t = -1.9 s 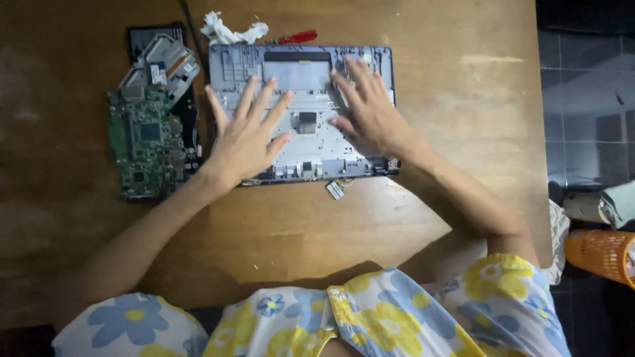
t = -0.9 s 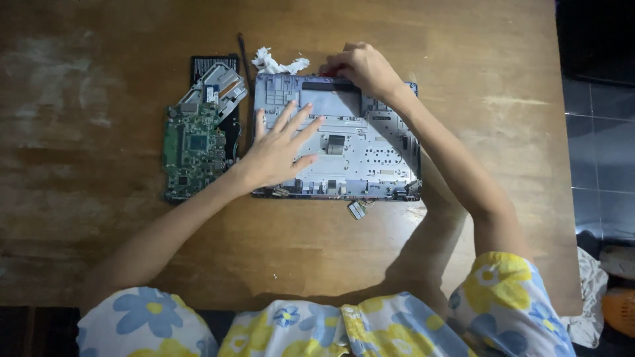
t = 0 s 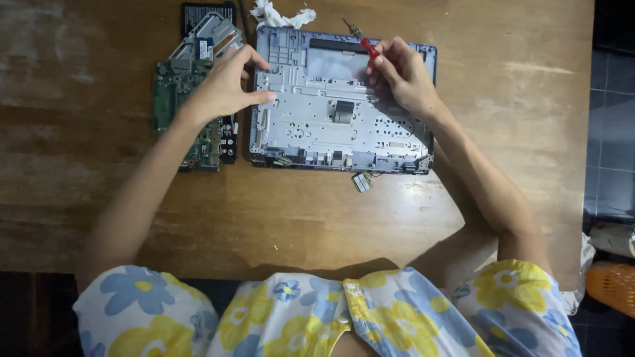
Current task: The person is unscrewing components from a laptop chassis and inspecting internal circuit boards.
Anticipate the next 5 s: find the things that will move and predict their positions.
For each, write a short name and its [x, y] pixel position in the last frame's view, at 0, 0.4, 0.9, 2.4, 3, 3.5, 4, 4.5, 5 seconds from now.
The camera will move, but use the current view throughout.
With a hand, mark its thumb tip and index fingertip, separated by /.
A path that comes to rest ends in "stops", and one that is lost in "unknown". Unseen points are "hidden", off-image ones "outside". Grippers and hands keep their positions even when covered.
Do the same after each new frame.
red-handled screwdriver: [364, 43] [359, 50] [360, 48] [321, 63] [319, 65] [298, 47] [266, 68] [266, 70] [310, 54]
left hand: [274, 98]/[265, 72] [263, 95]/[265, 74] [264, 97]/[260, 76] [253, 112]/[258, 75] [254, 111]/[259, 81] [253, 100]/[260, 72] [249, 68]/[253, 63] [253, 70]/[254, 63] [256, 51]/[255, 36]
right hand: [375, 57]/[373, 59] [374, 62]/[371, 62] [375, 60]/[372, 62] [338, 71]/[338, 69] [338, 73]/[338, 71] [304, 71]/[293, 52] [266, 78]/[265, 77] [266, 81]/[266, 81] [314, 64]/[314, 63]

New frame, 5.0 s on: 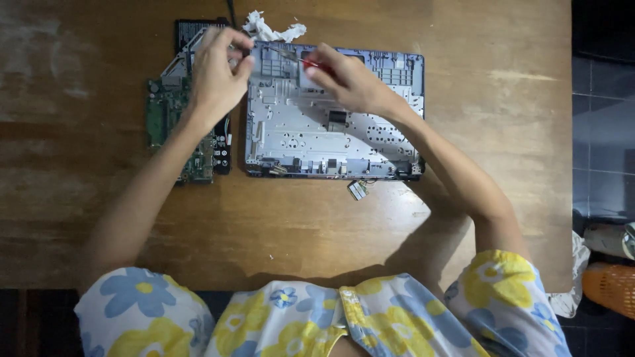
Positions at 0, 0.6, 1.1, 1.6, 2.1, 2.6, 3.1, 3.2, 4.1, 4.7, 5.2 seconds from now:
red-handled screwdriver: [304, 62] [338, 82] [340, 84] [337, 86] [340, 81] [336, 83] [337, 82] [337, 82] [336, 81] [254, 82] [244, 81]
left hand: [250, 61]/[249, 47] [315, 79]/[313, 63] [319, 79]/[317, 65] [324, 70]/[316, 72] [296, 53]/[296, 51] [297, 63]/[301, 62] [298, 61]/[303, 57] [299, 60]/[305, 59] [264, 62]/[267, 44] [260, 92]/[263, 74] [257, 92]/[254, 83]
right hand: [308, 73]/[308, 72] [346, 86]/[342, 101] [349, 86]/[342, 106] [346, 89]/[339, 110] [349, 85]/[341, 100] [343, 89]/[337, 103] [344, 88]/[338, 103] [343, 88]/[338, 103] [330, 86]/[339, 77] [248, 90]/[252, 86] [237, 92]/[248, 89]

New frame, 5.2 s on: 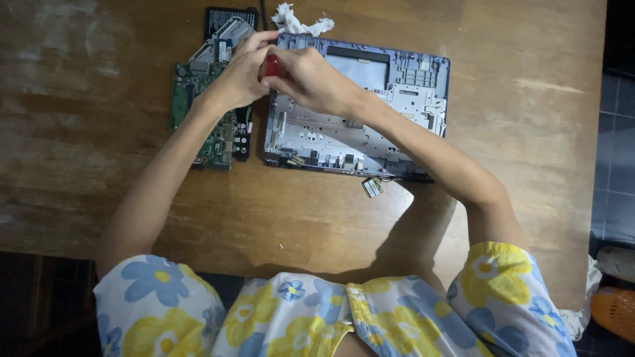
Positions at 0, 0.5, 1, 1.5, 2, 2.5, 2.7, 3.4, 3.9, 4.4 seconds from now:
red-handled screwdriver: [272, 70] [315, 61] [322, 59] [305, 67] [274, 77] [272, 78] [271, 78] [271, 78] [278, 76] [274, 73]
left hand: [282, 83]/[280, 75] [289, 93]/[289, 83] [291, 84]/[286, 79] [267, 67]/[263, 50] [274, 96]/[278, 75] [269, 95]/[276, 74] [273, 96]/[275, 74] [270, 97]/[277, 76] [274, 96]/[280, 66] [281, 90]/[262, 57]
right hand: [264, 81]/[275, 79] [317, 49]/[317, 53] [328, 50]/[326, 52] [303, 65]/[304, 65] [269, 87]/[278, 86] [270, 88]/[276, 84] [270, 88]/[275, 83] [267, 87]/[268, 80] [260, 82]/[269, 80] [257, 88]/[263, 68]

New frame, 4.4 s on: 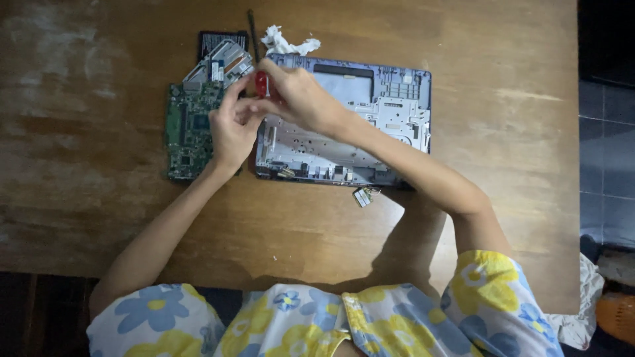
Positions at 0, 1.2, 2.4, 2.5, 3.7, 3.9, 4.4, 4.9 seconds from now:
red-handled screwdriver: [264, 90] hidden hidden hidden [249, 94] hidden hidden hidden
left hand: [271, 106]/[253, 76] [271, 100]/[243, 58] [259, 102]/[260, 103] [257, 103]/[259, 106] [264, 103]/[251, 107] [257, 102]/[254, 102] [257, 104]/[261, 101] [259, 102]/[266, 89]
right hand: [248, 105]/[253, 86] [263, 94]/[254, 85] [235, 82]/[268, 87] [241, 87]/[258, 84] [245, 93]/[257, 92] [249, 88]/[249, 80] [263, 91]/[245, 76] [283, 86]/[259, 90]

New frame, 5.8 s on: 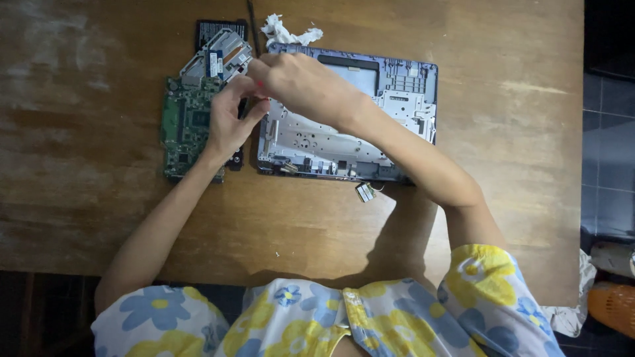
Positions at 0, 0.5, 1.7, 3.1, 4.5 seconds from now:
right hand: [278, 82]/[271, 86] [249, 85]/[267, 85] [251, 85]/[266, 83] [262, 78]/[269, 79] [257, 89]/[270, 82]

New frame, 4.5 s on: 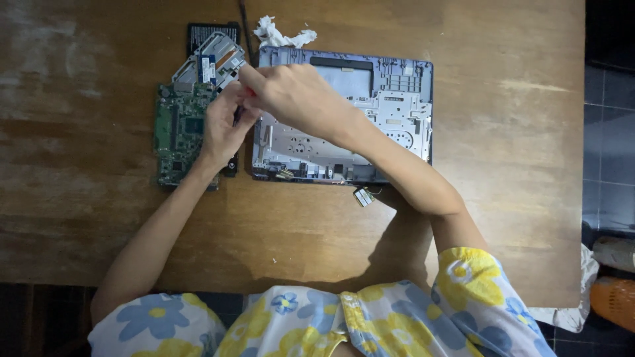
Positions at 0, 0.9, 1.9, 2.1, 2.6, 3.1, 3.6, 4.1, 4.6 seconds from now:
left hand: [259, 108]/[257, 97] [262, 108]/[264, 104] [266, 115]/[263, 111] [260, 109]/[264, 110] [259, 108]/[262, 102] [263, 113]/[258, 97] stops
right hand: [248, 96]/[261, 87] [249, 108]/[253, 99] [247, 108]/[249, 101] [246, 111]/[243, 100] [251, 106]/[252, 98] [243, 104]/[245, 101] [244, 109]/[242, 101] [248, 109]/[247, 99] [249, 105]/[249, 102]

